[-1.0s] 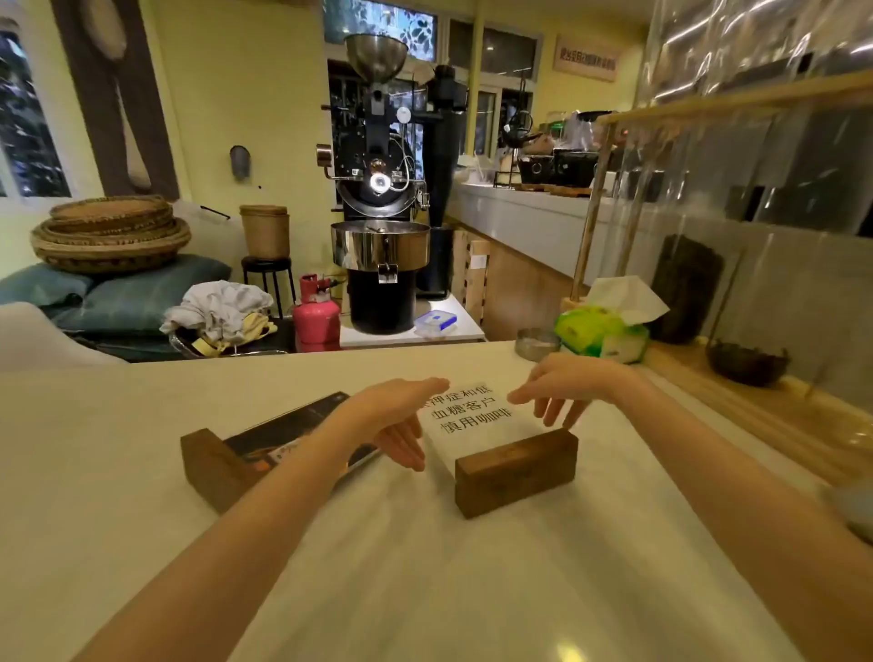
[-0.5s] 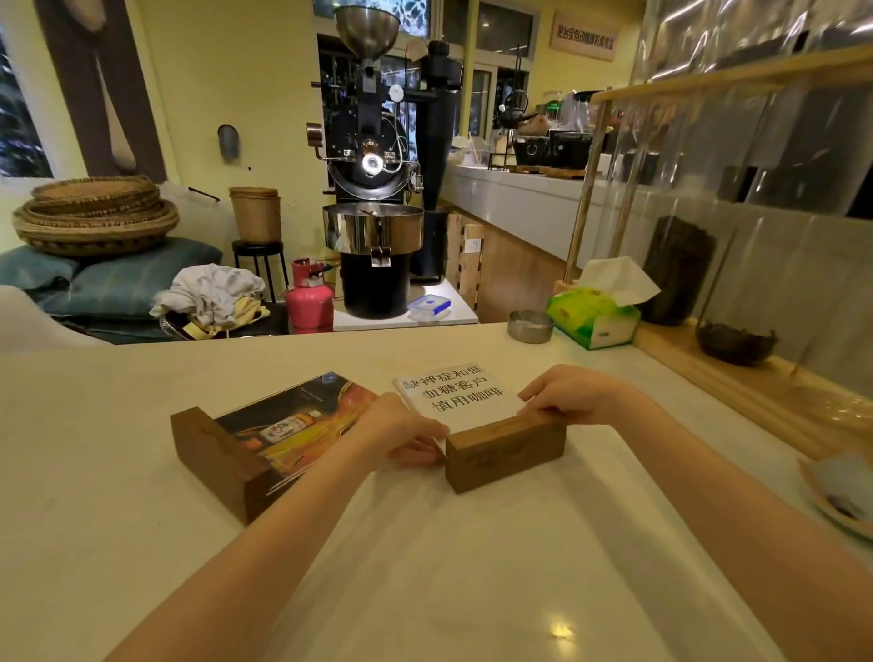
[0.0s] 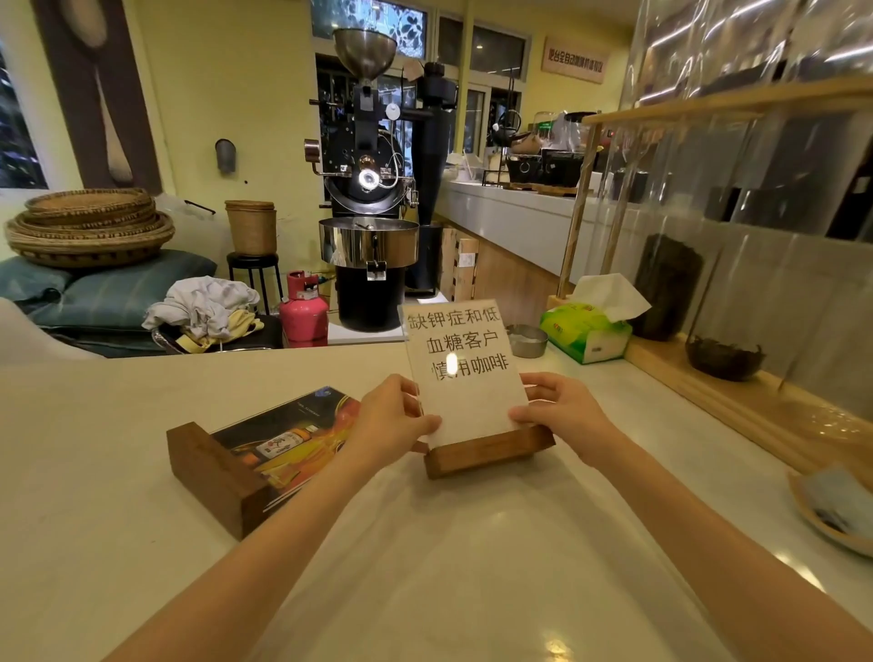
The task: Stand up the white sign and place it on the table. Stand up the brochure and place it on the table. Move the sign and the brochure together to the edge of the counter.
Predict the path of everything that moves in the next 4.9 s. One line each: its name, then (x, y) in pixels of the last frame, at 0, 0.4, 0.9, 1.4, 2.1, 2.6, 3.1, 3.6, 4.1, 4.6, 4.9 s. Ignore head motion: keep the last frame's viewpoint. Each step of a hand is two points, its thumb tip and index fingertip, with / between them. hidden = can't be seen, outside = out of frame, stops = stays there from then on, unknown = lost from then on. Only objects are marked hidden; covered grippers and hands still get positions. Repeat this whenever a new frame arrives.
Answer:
white sign with wooden base: (468, 386) (481, 374) (490, 381) (490, 376) (490, 376) (490, 376) (490, 376) (490, 376) (490, 376) (492, 378) (516, 375)
black and orange brochure with wooden base: (273, 448) (273, 448) (273, 448) (273, 448) (276, 447) (300, 405) (316, 378) (307, 385) (311, 386) (322, 378) (362, 367)
left hand: (440, 417)/(423, 391) (444, 412)/(432, 387) (447, 420)/(440, 395) (276, 358)/(287, 359) (249, 421)/(258, 412) (266, 402)/(275, 386) (284, 390)/(273, 383) (278, 403)/(274, 388) (284, 411)/(295, 378) (295, 407)/(294, 373) (337, 392)/(330, 365)
right hand: (509, 415)/(513, 381) (510, 408)/(522, 382) (513, 418)/(540, 393) (360, 437)/(360, 438) (286, 474)/(306, 461) (324, 433)/(352, 406) (354, 413)/(366, 377) (354, 431)/(370, 394) (521, 410)/(547, 372) (523, 412)/(510, 376) (548, 408)/(535, 371)

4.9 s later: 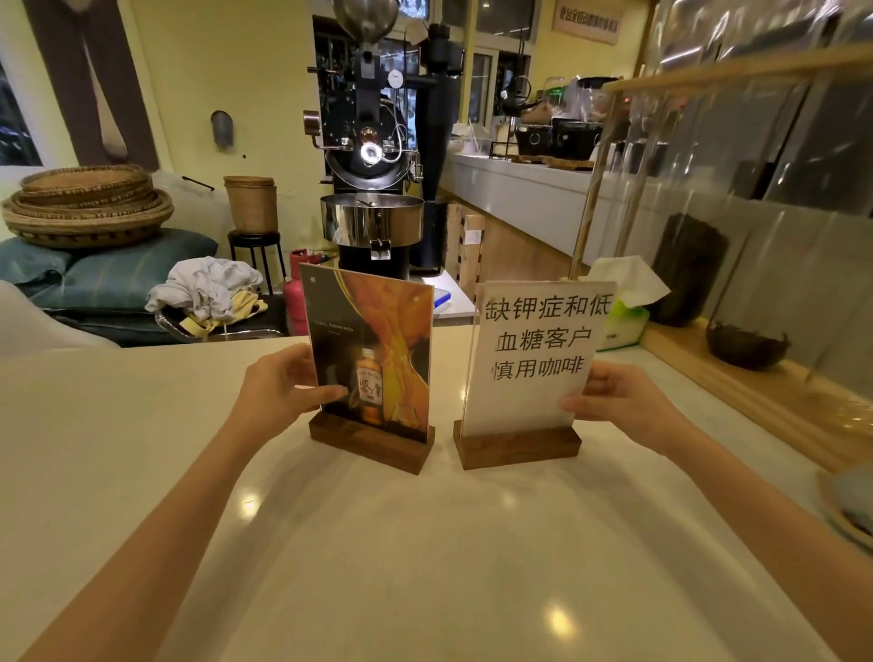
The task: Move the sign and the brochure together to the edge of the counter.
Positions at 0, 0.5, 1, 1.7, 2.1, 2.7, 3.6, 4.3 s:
white sign with wooden base: (532, 371) (650, 367) (764, 379) (801, 382) (804, 383) (815, 377) (803, 395) (809, 389)
black and orange brochure with wooden base: (371, 366) (503, 342) (622, 330) (689, 320) (699, 321) (702, 319) (712, 314) (717, 310)
left hand: (345, 389)/(336, 360) (478, 359)/(467, 333) (593, 345)/(577, 319) (661, 338)/(648, 303) (670, 339)/(657, 302) (671, 372)/(664, 353) (681, 379)/(679, 373) (724, 398)/(730, 385)
right hand: (565, 405)/(551, 366) (678, 405)/(671, 366) (799, 421)/(795, 392) (837, 424)/(844, 399) (843, 423)/(850, 396) (806, 256)/(809, 240) (758, 260)/(751, 259) (810, 295)/(815, 293)

